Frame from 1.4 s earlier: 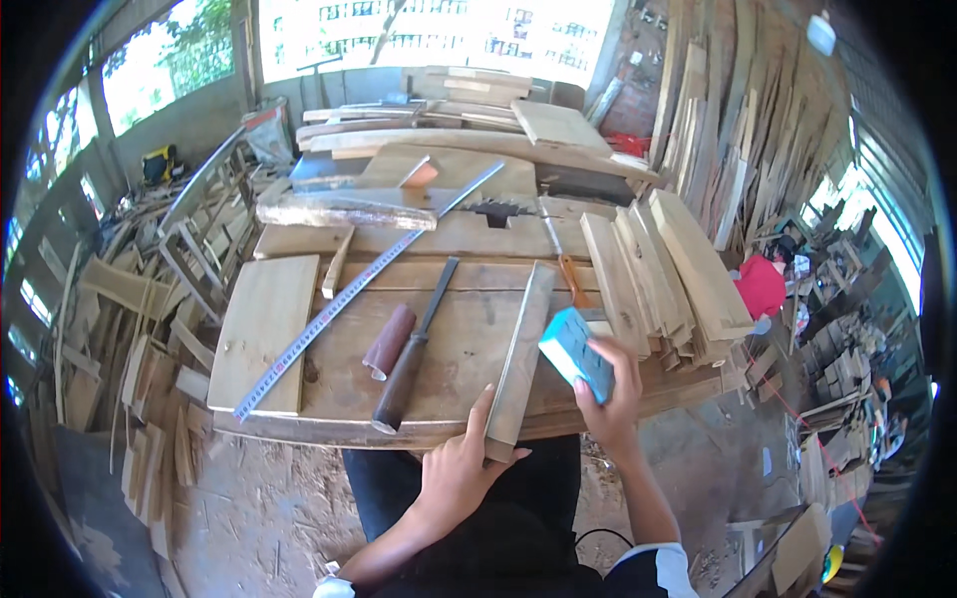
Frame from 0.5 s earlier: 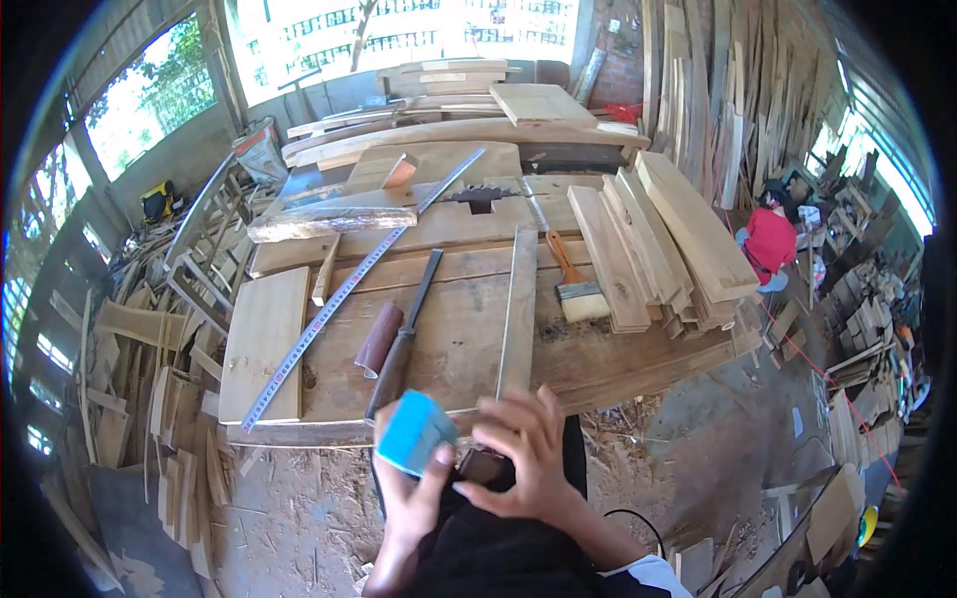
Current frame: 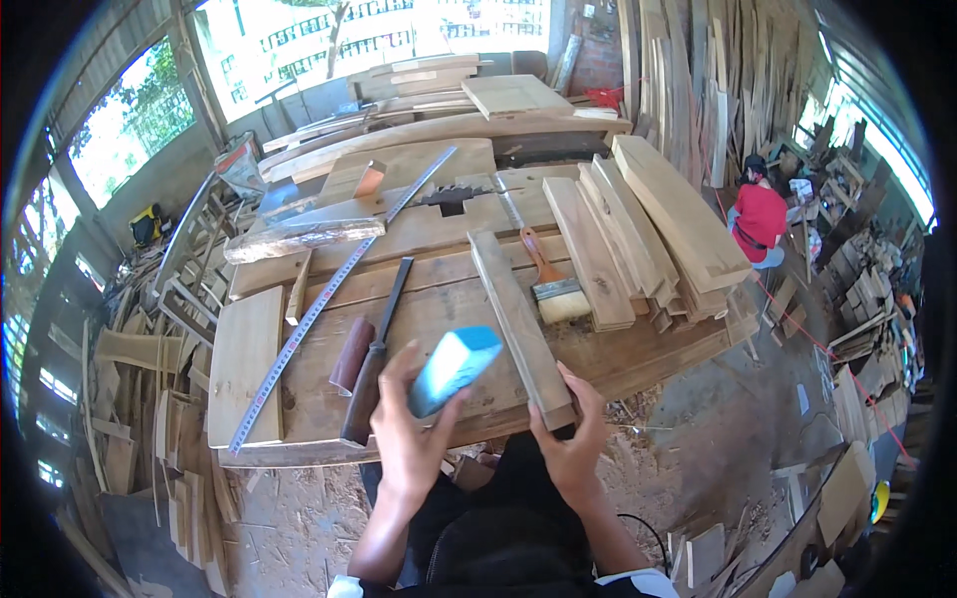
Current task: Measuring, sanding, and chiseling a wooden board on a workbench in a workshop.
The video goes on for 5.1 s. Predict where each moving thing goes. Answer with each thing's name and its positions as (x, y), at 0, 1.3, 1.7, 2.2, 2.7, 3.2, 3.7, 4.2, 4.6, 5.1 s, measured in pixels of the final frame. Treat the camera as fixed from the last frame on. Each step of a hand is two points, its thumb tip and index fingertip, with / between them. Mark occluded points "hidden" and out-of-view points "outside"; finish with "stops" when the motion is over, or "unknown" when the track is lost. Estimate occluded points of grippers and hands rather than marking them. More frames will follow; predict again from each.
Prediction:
narrow wooden slat: (520, 329) (522, 345) (516, 344) (531, 353) (508, 332) (485, 326) (487, 322) (482, 316) stops
blue sanding sponge: (455, 369) (576, 420) (569, 409) (431, 355) (321, 326) (325, 310) stops
curled maroon sandpaper: (351, 354) (351, 354) (351, 354) (351, 354) (351, 354) (351, 354) (353, 351) (497, 380) (492, 378) (478, 331)
left hand: (467, 399)/(417, 351) (553, 417)/(549, 364) (552, 412)/(544, 357) (437, 373)/(392, 344) (327, 375)/(261, 354) (345, 380)/(329, 367) (349, 366)/(337, 355) (454, 423)/(498, 389) (451, 441)/(499, 400) (467, 399)/(478, 347)
right hand: (530, 409)/(562, 377) (567, 448)/(630, 422) (568, 442)/(623, 418) (565, 437)/(608, 417) (518, 437)/(557, 394) (497, 412)/(506, 360) (502, 188)/(486, 203) (502, 198)/(468, 222) (503, 195)/(464, 220) (515, 196)/(461, 214)

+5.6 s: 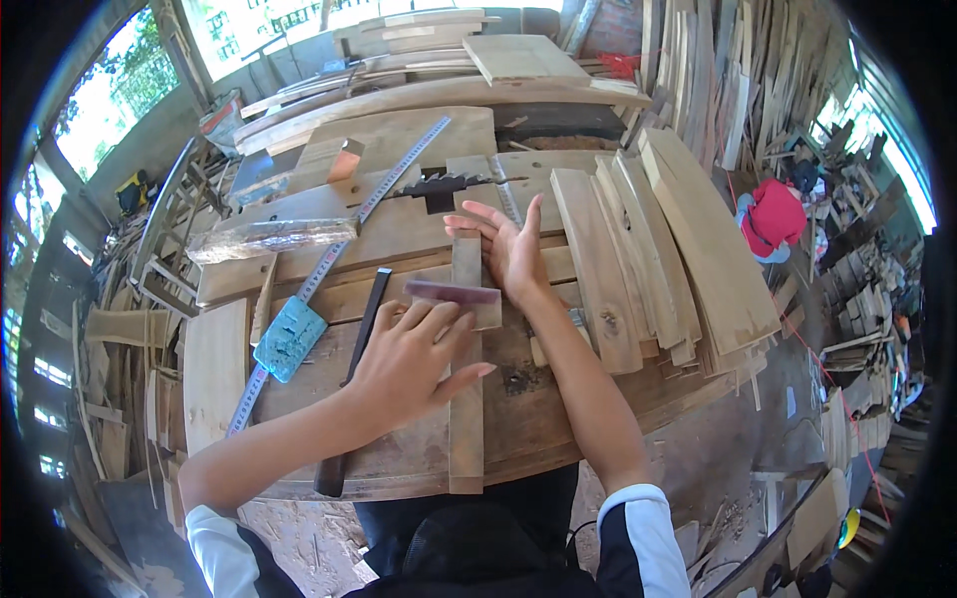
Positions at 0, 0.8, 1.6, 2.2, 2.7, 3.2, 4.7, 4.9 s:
narrow wooden slat: (467, 359) (463, 375) (495, 355) (505, 346) (497, 335) (502, 350) (504, 382) (503, 381)
curled maroon sandpaper: (453, 300) (451, 238) (490, 269) (503, 296) (532, 359) (497, 297) (501, 361) (502, 338)
left hand: (487, 369)/(467, 315) (502, 300)/(478, 242) (506, 304)/(501, 290) (517, 422)/(536, 352) (514, 406)/(532, 351) (501, 385)/(513, 328) (488, 454)/(515, 405) (488, 439)/(519, 382)
right hand: (543, 193)/(464, 203) (465, 449)/(513, 358) (502, 462)/(540, 431) (530, 443)/(563, 422) (523, 440)/(558, 414) (523, 442)/(556, 421) (531, 482)/(549, 481) (533, 482)/(549, 480)

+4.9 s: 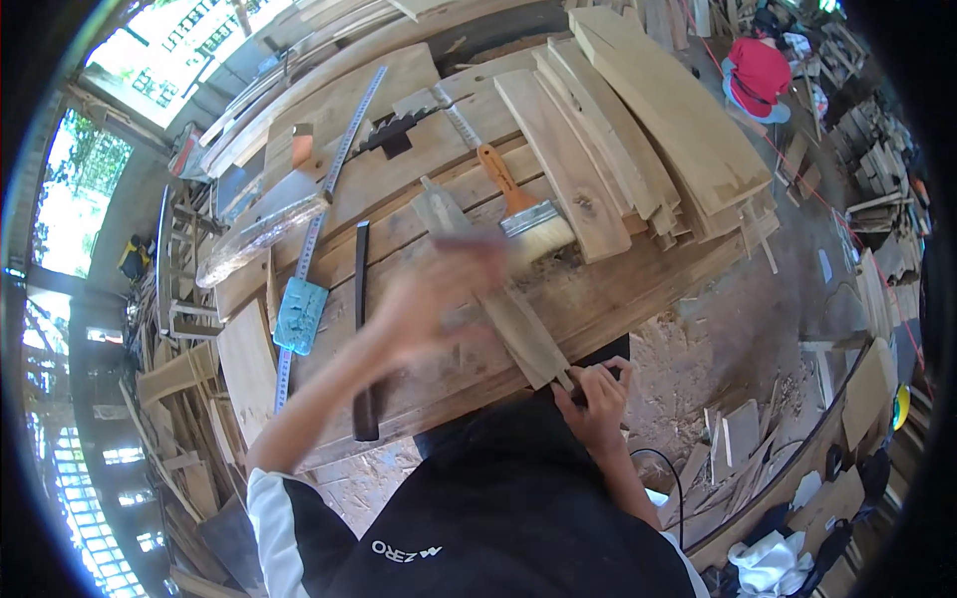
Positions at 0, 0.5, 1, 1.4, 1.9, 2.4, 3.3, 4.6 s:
narrow wooden slat: (495, 289) (488, 279) (470, 290) (470, 290) (442, 297) (454, 301) stops
curled maroon sandpaper: (473, 248) (368, 171) stops
chisel with dark wooden handle: (360, 329) (360, 329) (360, 329) (361, 338) (377, 401) (377, 414) (370, 439) (363, 396)
left hand: (493, 348)/(506, 285) (386, 194)/(383, 179) (381, 379)/(344, 371) (385, 395)/(376, 389) (401, 432)/(392, 401) (402, 414)/(396, 371) (366, 433)/(402, 415) (392, 355)/(385, 302)
right hand: (554, 382)/(569, 376) (559, 376)/(571, 370) (500, 420)/(529, 409) (479, 302)/(499, 255) (453, 235)/(462, 213) (421, 150)/(434, 173) (413, 157)/(426, 178) (426, 150)/(435, 191)

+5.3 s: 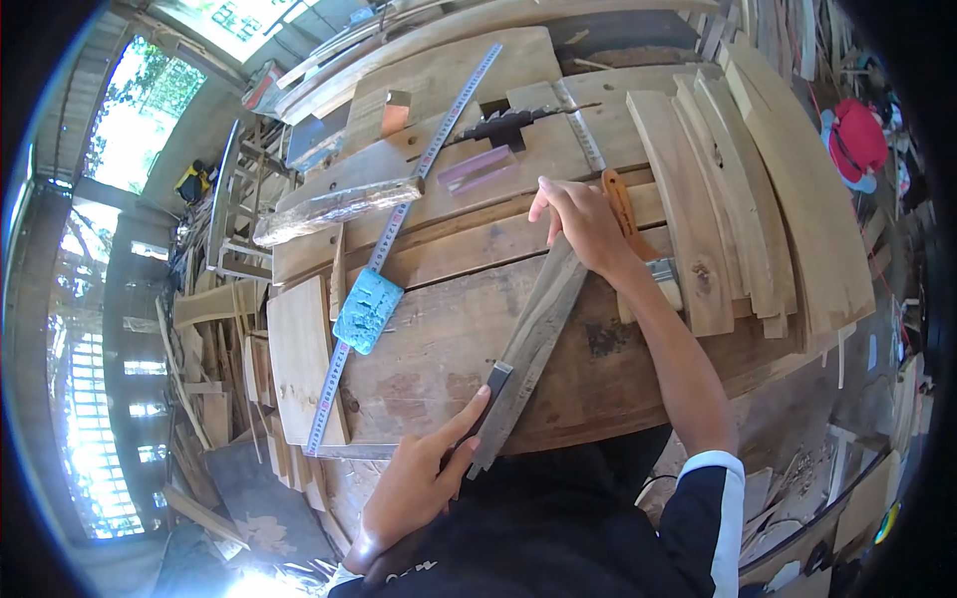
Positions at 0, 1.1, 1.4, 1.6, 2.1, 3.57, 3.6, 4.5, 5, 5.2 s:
narrow wooden slat: (531, 344) (531, 351) (530, 351) (531, 350) (532, 354) (532, 342) (530, 344) (532, 342) (538, 363) (540, 342)
chisel with dark wooden handle: (446, 460) (452, 456) (450, 457) (456, 445) (453, 454) (480, 425) (478, 428) (476, 426) (505, 377) (461, 349)
left hand: (476, 444)/(484, 390) (479, 443)/(489, 385) (479, 445)/(488, 388) (481, 439)/(492, 380) (482, 441)/(493, 384) (502, 409)/(513, 352) (502, 409)/(512, 352) (516, 377)/(526, 322) (541, 301)/(543, 251) (503, 274)/(491, 216)
right hand: (543, 181)/(542, 222) (532, 188)/(541, 220) (528, 192)/(541, 218) (525, 191)/(540, 219) (525, 193)/(542, 225) (527, 178)/(530, 217) (528, 178)/(529, 217) (533, 175)/(524, 202) (570, 154)/(536, 163) (563, 163)/(543, 168)

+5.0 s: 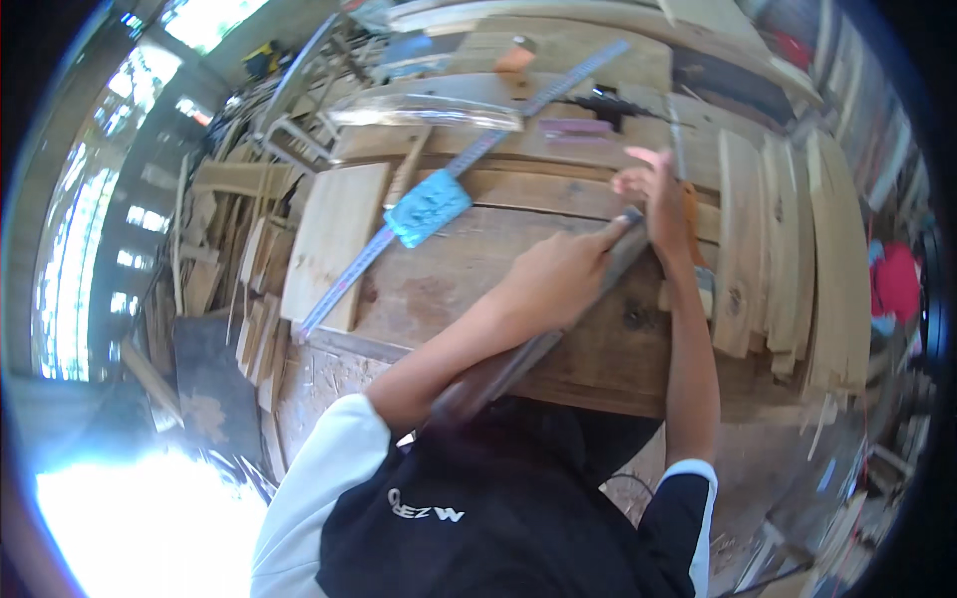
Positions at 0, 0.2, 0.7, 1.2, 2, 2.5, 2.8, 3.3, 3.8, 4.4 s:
narrow wooden slat: (561, 326) (569, 308) (572, 302) (560, 302) (547, 289) (543, 291) (548, 293) (565, 287) (542, 318) (564, 304)
blue sanding sponge: (428, 208) (428, 208) (428, 208) (447, 197) (607, 249) (565, 309) (521, 371) (527, 357) (638, 240) (515, 338)
chisel with dark wooden handle: (541, 317) (513, 275) (499, 249) (467, 241) stops
left hand: (599, 261)/(614, 222) (575, 225)/(583, 174) (533, 220)/(559, 173) (457, 189)/(445, 167) (602, 267)/(624, 246) (556, 328)/(583, 298) (541, 366)/(558, 335) (533, 404)/(540, 335) (623, 281)/(640, 224) (503, 351)/(489, 297)
right hand: (662, 157)/(626, 154) (653, 162)/(631, 160) (628, 169)/(623, 174) (637, 162)/(620, 172) (696, 157)/(632, 149) (614, 157)/(605, 170) (609, 164)/(610, 171) (650, 153)/(606, 171) (719, 162)/(632, 148) (512, 348)/(527, 281)

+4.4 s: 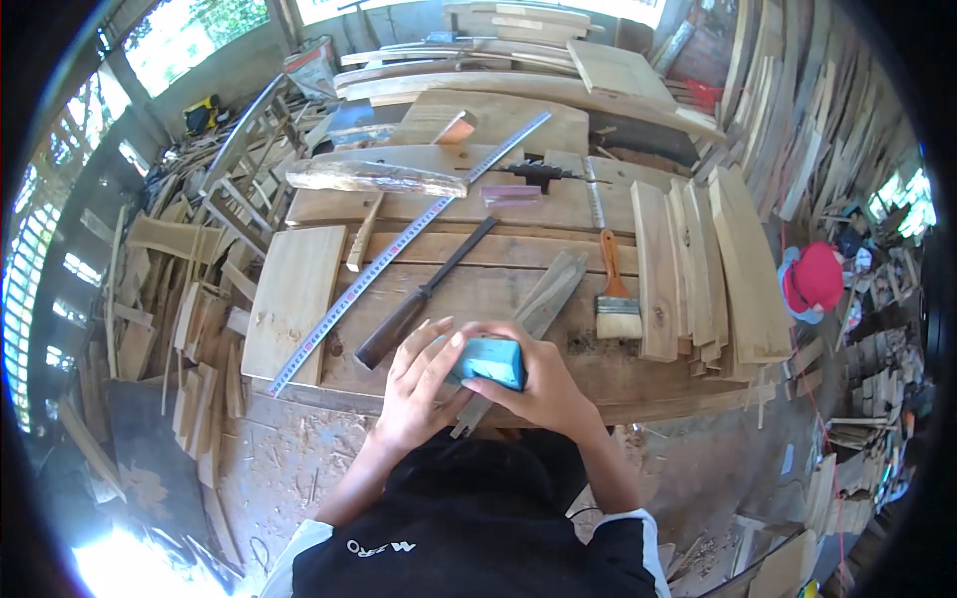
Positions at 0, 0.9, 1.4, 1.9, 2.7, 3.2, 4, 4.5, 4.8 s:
narrow wooden slat: (523, 332) (517, 341) (511, 351) (512, 349) (474, 354) (469, 351) (587, 250) (578, 239) (578, 239)
blue sanding sponge: (487, 363) (485, 431) (540, 326) (542, 248) (514, 245) stops
long steel ruler: (404, 239) (404, 239) (404, 239) (404, 239) (404, 239) (404, 239) (404, 239) (412, 265) (412, 268)
left hand: (470, 384)/(462, 330) (462, 358)/(457, 335) (465, 359)/(464, 349) (460, 355)/(458, 346) (447, 405)/(445, 346) (460, 458)/(450, 401) (274, 331)/(254, 338) (336, 360)/(269, 310) (348, 350)/(279, 291)
right hand: (483, 375)/(490, 317) (486, 413)/(502, 371) (543, 330)/(566, 313) (541, 277)/(551, 245) (572, 376)/(585, 335) (502, 362)/(504, 323) (589, 237)/(616, 234) (375, 386)/(366, 353) (394, 365)/(387, 331)

